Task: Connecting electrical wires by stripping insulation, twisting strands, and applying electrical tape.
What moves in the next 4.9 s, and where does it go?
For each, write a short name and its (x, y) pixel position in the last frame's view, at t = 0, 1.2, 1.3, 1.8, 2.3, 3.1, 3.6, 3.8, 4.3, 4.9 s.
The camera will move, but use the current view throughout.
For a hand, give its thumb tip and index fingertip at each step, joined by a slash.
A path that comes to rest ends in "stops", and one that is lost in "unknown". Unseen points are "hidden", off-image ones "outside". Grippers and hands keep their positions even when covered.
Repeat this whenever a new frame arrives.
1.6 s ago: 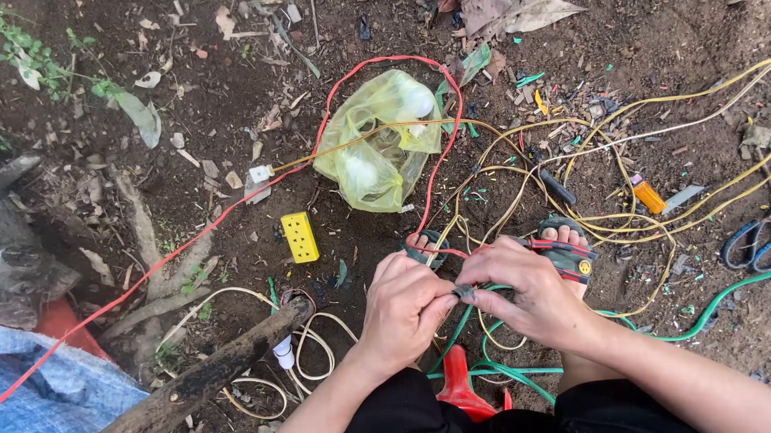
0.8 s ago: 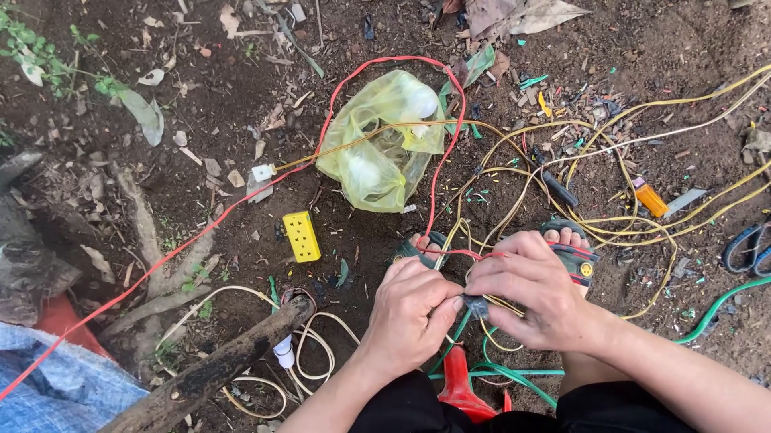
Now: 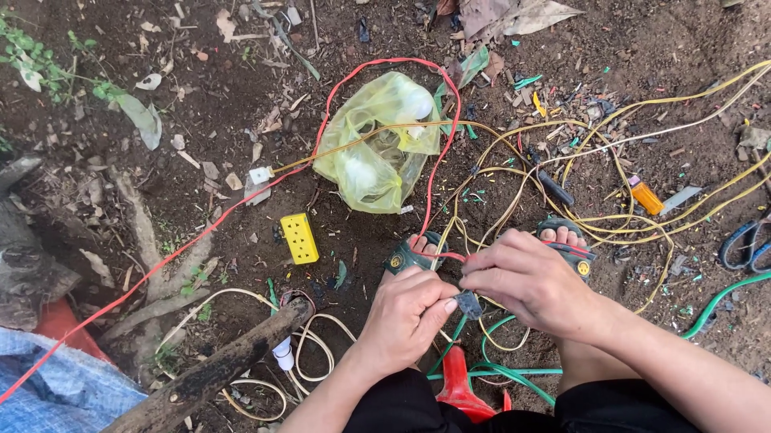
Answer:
piece of black electrical tape: (469, 303) (461, 276) (459, 276) (458, 283) (460, 290) (459, 289) (458, 285) (457, 283) (451, 283) (453, 291)
left hand: (451, 304)/(454, 303) (457, 280)/(450, 274) (453, 274)/(451, 255) (455, 286)/(447, 280) (451, 288)/(450, 295) (450, 288)/(450, 288) (446, 286)/(448, 285) (447, 283)/(446, 282) (439, 283)/(439, 281) (448, 300)/(450, 295)

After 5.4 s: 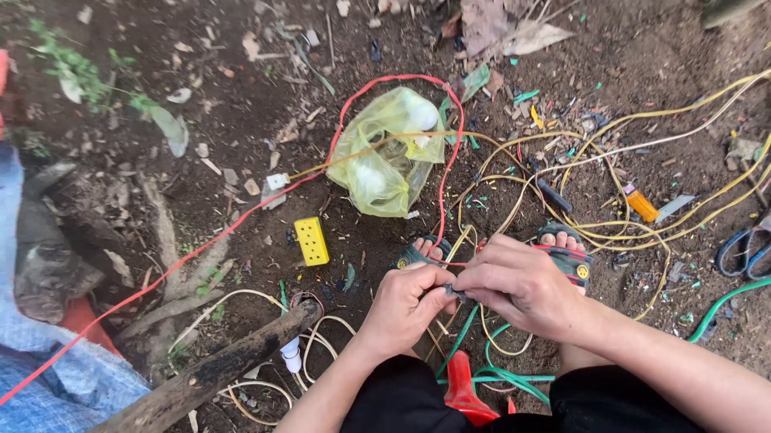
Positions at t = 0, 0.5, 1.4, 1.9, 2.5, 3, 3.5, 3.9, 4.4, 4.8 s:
red electrical wire: (441, 195) (456, 215) (506, 277) (504, 291) (511, 268) (516, 290) (505, 269) (505, 263) (509, 247) (515, 249)
yellow electrical wire: (461, 238) (473, 342) (472, 398) (474, 425) (496, 423) outside (494, 431) (504, 432) (501, 409) (502, 410)
piece of black electrical tape: (452, 291) (466, 296) (490, 328) (503, 352) (522, 351) (527, 358) (532, 365) (537, 377) (535, 360) hidden
left hand: (449, 296)/(455, 294) (456, 287)/(463, 299) (479, 337)/(478, 324) (495, 362)/(498, 359) (523, 381)/(523, 381) (517, 376)/(503, 363) (520, 358)/(525, 342) (530, 370)/(536, 357) (524, 360)/(525, 344) (519, 353)/(518, 346)
right hand: (470, 295)/(459, 286) (482, 303)/(462, 306) (517, 326)/(510, 329) (548, 352)/(530, 332) (543, 336)/(523, 304) (529, 410)/(511, 408) (541, 394)/(540, 377) (546, 386)/(545, 380) (536, 361)/(552, 357) (525, 367)/(546, 368)

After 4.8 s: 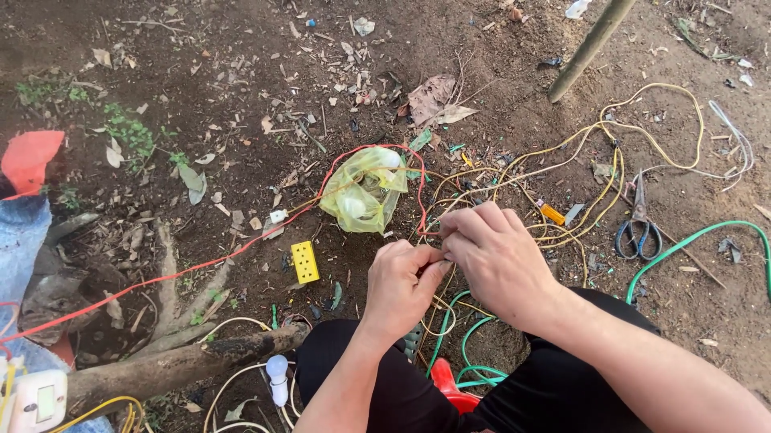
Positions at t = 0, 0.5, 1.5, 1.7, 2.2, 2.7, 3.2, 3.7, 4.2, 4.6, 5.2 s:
yellow electrical wire: (443, 303) (430, 292) (431, 294) (432, 294) (431, 293) (441, 302) (439, 298) (425, 286) (422, 284) (423, 284) (431, 289)
piece of black electrical tape: hidden hidden (438, 240) (441, 243) (440, 247) (444, 247) (447, 249) (470, 210) (447, 225) (447, 244) (448, 275)
left hand: (444, 266)/(444, 267) (430, 248)/(441, 255) (431, 244)/(444, 249) (434, 244)/(445, 250) (439, 251)/(444, 274) (447, 246)/(444, 234) (445, 251)/(441, 252) (414, 238)/(439, 217) (404, 220)/(419, 212) (405, 220)/(425, 211) (428, 236)/(439, 236)
right hand: (441, 247)/(455, 253) (433, 247)/(438, 252) (452, 235)/(447, 233) (450, 236)/(445, 223) (441, 246)/(440, 248) (447, 237)/(454, 237) (442, 249)/(452, 245) (478, 211)/(476, 214) (470, 215)/(458, 189) (443, 243)/(428, 246) (441, 245)/(436, 250)

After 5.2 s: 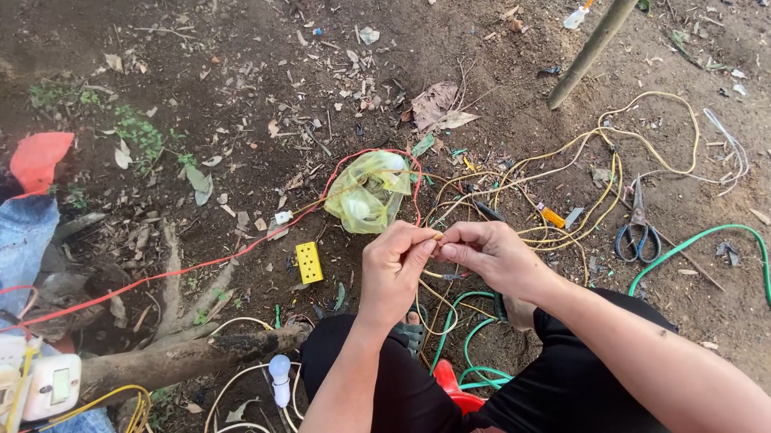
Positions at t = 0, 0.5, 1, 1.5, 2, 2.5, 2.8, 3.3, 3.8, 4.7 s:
yellow electrical wire: (434, 291) (437, 293) (438, 292) (437, 296) (440, 300) (440, 299) (447, 302) (442, 296) (448, 302) (448, 303)
left hand: (432, 238)/(442, 239) (437, 243)/(443, 236) (438, 245)/(443, 246) (445, 249)/(447, 252) (449, 248)/(449, 247) (449, 252)/(451, 250) (452, 252)/(452, 252) (444, 256)/(445, 252) (455, 262)/(455, 262) (450, 269)/(453, 270)
right hand: (444, 248)/(438, 253) (443, 244)/(439, 255) (447, 253)/(440, 248) (455, 244)/(449, 246) (447, 240)/(456, 239) (448, 246)/(455, 238) (463, 241)/(469, 255) (447, 243)/(448, 235) (466, 261)/(473, 276) (459, 262)/(467, 272)

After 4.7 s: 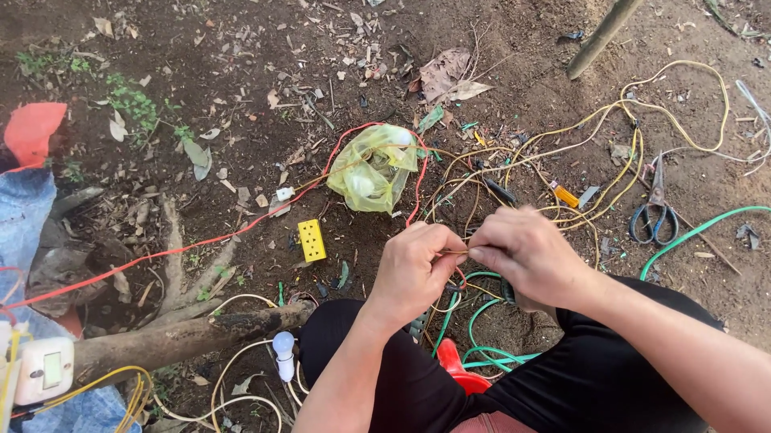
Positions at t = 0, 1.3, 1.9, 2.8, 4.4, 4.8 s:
yellow electrical wire: (457, 289) (481, 284) (458, 291) (456, 292) (443, 282) (449, 275)
piece of black electrical tape: hidden hidden (451, 281) (451, 286) (449, 246) (441, 250)
left hand: (460, 254)/(463, 255) (467, 278)/(470, 277) (459, 247)/(462, 241) (465, 258)/(465, 252) (439, 214)/(451, 208) (440, 215)/(445, 207)
right hand: (470, 246)/(478, 257) (473, 261)/(481, 269) (487, 233)/(478, 237) (468, 239)/(470, 240) unknown

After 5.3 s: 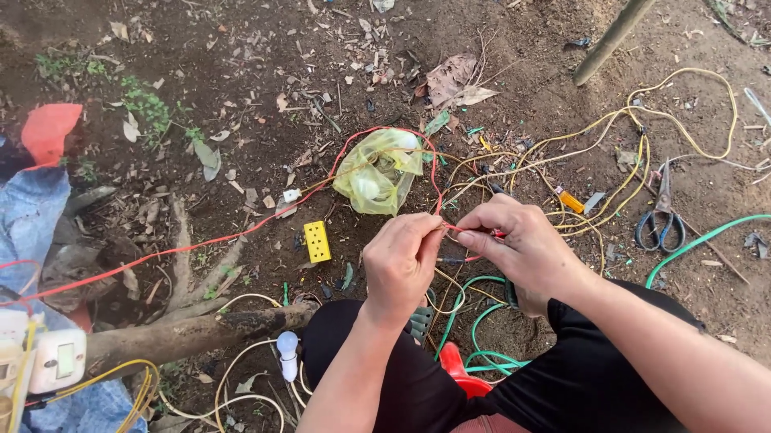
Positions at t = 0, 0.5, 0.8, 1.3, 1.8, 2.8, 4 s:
red electrical wire: (434, 180) (440, 177) (441, 177) (447, 178) (435, 189) (441, 199) (470, 189)
yellow electrical wire: (451, 278) (456, 279) (456, 277) (461, 273) (457, 264) (423, 286) (477, 319)
piece of black electrical tape: (451, 261) (455, 263) (456, 264) (462, 261) (429, 266) (436, 361) hidden
piece of black electrical tape: (484, 168) (484, 168) (484, 168) (484, 168) (484, 168) (516, 148) (490, 234)
left hand: (444, 223)/(445, 220) (449, 227)/(451, 218) (452, 234)/(458, 228) (459, 238)/(457, 237) (413, 239)/(415, 236) (410, 354)/(408, 350) (488, 236)/(494, 213)
right hand: (460, 238)/(458, 243) (465, 239)/(464, 247) (468, 237)/(467, 245) (462, 242)/(459, 240) (538, 182)/(526, 153) (514, 159)/(523, 149) (507, 235)/(509, 231)

